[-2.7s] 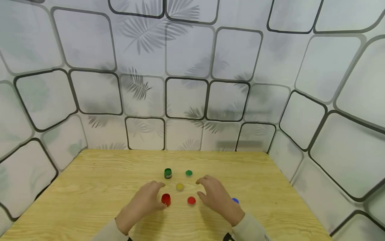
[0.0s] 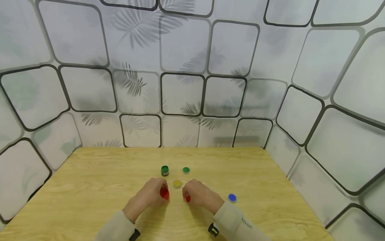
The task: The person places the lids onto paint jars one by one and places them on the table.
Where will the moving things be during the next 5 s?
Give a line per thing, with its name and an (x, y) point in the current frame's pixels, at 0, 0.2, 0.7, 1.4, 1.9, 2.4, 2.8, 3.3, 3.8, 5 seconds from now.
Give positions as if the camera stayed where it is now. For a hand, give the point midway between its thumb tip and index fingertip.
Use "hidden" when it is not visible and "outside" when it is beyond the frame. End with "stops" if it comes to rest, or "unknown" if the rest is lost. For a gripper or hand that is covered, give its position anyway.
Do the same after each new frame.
red paint jar: (164, 194) (165, 194) (166, 193) (171, 194) (172, 197) stops
red jar lid: (188, 198) (189, 198) (190, 194) (186, 187) (180, 191) (179, 194) (178, 194) (178, 195) (177, 195) (175, 194)
left hand: (167, 196) (167, 196) (169, 196) (172, 198) (174, 202) stops
right hand: (188, 200) (189, 200) (189, 196) (182, 189) (177, 193) (175, 196) (175, 197) (175, 197) (174, 197) (173, 195)

